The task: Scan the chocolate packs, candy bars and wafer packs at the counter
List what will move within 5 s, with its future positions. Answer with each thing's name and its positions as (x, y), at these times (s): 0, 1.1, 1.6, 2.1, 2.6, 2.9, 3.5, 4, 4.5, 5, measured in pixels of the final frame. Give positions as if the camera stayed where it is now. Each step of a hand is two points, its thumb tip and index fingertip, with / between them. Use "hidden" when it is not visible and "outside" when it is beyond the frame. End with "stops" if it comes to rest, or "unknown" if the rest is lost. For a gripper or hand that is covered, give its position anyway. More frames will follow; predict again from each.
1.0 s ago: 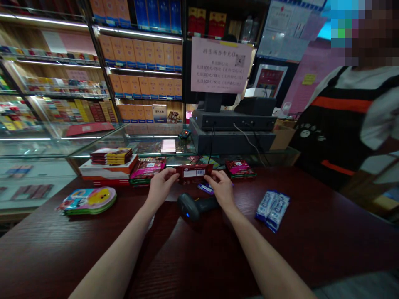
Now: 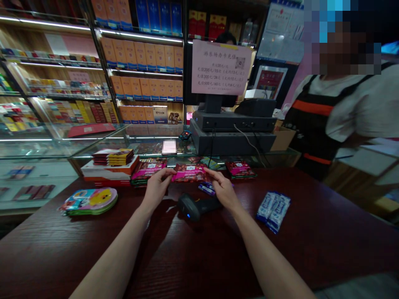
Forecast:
pink chocolate pack: (190, 173) (190, 169) (175, 164) (158, 166) (150, 168) stops
left hand: (172, 175)/(176, 174) (177, 183)/(176, 163) (160, 174)/(162, 158) (142, 175)/(146, 161) (133, 178)/(140, 167) (134, 178)/(139, 168) stops
right hand: (213, 181)/(204, 169) (201, 182)/(202, 164) (187, 178)/(186, 160) (169, 176)/(167, 161) (160, 177)/(160, 165) stops

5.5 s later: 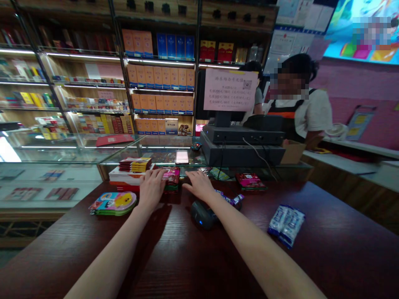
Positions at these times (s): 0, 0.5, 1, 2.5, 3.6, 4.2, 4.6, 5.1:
pink chocolate pack: (250, 179) (250, 179) (250, 179) (251, 180) (251, 185) (244, 185) (230, 182) (211, 179)
left hand: (165, 179)/(167, 171) (186, 180)/(190, 170) (208, 183)/(213, 175) (247, 190)/(242, 176) (241, 191)/(241, 183) (234, 192)/(237, 181) (217, 190)/(222, 180) (197, 187)/(200, 177)
right hand: (183, 185)/(185, 172) (207, 186)/(208, 175) (234, 187)/(234, 178) (259, 185)/(260, 182) (262, 191)/(259, 190) (254, 191)/(252, 190) (239, 189)/(241, 187) (218, 190)/(225, 182)

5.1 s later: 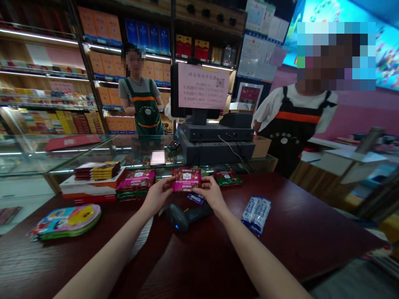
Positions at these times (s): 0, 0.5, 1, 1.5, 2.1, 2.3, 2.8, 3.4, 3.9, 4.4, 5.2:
pink chocolate pack: (187, 179) (182, 182) (181, 184) (185, 186) (181, 185) (182, 184) (181, 187) (181, 187) (178, 188) (177, 190) (168, 185)
left hand: (173, 190)/(176, 178) (168, 192)/(170, 182) (165, 197)/(170, 184) (169, 197)/(173, 187) (168, 188)/(167, 187) (167, 185)/(166, 186) (167, 184)/(162, 177) (171, 199)/(170, 173) (167, 198)/(169, 173) (166, 199)/(170, 176) (158, 196)/(158, 174)
right hand: (194, 190)/(201, 181) (190, 192)/(194, 185) (200, 196)/(191, 183) (202, 189)/(194, 181) (196, 187)/(194, 188) (195, 185)/(197, 190) (193, 184)/(195, 189) (192, 183)/(194, 187) (189, 185)/(191, 189) (190, 185)/(191, 189) (193, 187)/(190, 184)

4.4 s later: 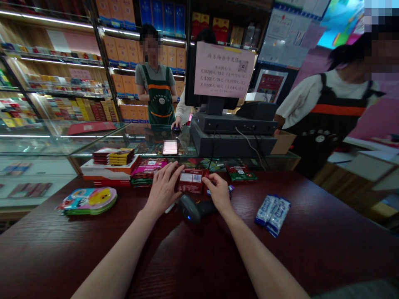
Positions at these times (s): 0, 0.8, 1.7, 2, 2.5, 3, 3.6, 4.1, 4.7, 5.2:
pink chocolate pack: (190, 181) (180, 176) (172, 172) (173, 172) (174, 173) (174, 174) (174, 173) (174, 173) (178, 175) (186, 179)
black handheld barcode scanner: (196, 209) (196, 209) (195, 209) (198, 198) (206, 188) (205, 189) (203, 194) (198, 207) stops
left hand: (178, 189)/(183, 166) (171, 186)/(171, 164) (166, 182)/(163, 161) (166, 182)/(164, 161) (167, 183)/(166, 161) (166, 184)/(167, 163) (166, 184)/(167, 162) (167, 183)/(166, 162) (170, 184)/(171, 162) (177, 187)/(180, 165)
right hand: (203, 178)/(204, 181) (207, 180)/(203, 176) (204, 218)/(194, 202) (205, 211)/(199, 190) (212, 201)/(207, 183) (211, 203)/(206, 186) (209, 208)/(204, 189) (207, 217)/(199, 199) (208, 194)/(203, 187) (201, 181)/(201, 176)

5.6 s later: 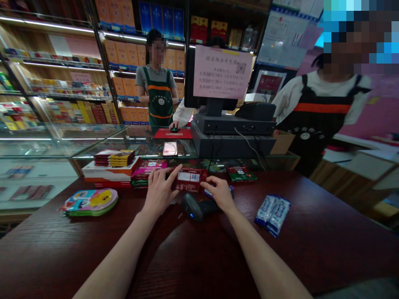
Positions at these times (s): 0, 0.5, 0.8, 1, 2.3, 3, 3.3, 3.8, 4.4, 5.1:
pink chocolate pack: (189, 180) (190, 179) (191, 177) (191, 176) (187, 179) (189, 175) (189, 173) (179, 166) (155, 166) (150, 167)
left hand: (176, 188)/(180, 165) (178, 187)/(179, 163) (176, 180)/(174, 166) (177, 180)/(175, 177) (168, 181)/(168, 181) (172, 178)/(172, 174) (169, 176)/(175, 171) (168, 180)/(168, 166) (141, 175)/(143, 165) (137, 174)/(141, 169)
right hand: (201, 182)/(202, 185) (203, 179)/(204, 184) (205, 177)/(206, 182) (205, 177)/(207, 182) (200, 193)/(201, 176) (201, 187)/(202, 172) (201, 186)/(203, 170) (190, 178)/(193, 164) (162, 175)/(167, 163) (156, 174)/(160, 163)

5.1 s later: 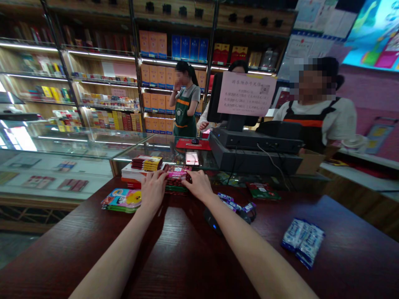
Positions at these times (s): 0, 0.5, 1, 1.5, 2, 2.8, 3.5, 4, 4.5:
left hand: (166, 180)/(169, 175) (166, 178)/(170, 175) (166, 179)/(169, 174) (166, 179)/(169, 173) (176, 177)/(179, 169) (208, 181)/(213, 172) (234, 190)/(240, 183) (250, 198)/(255, 188) (260, 200)/(257, 188)
right hand: (182, 181)/(185, 172) (182, 179)/(187, 171) (182, 180)/(187, 170) (183, 181)/(188, 170) (193, 182)/(197, 172) (231, 188)/(231, 178) (262, 195)/(261, 186) (276, 200)/(276, 192) (275, 198)/(276, 192)

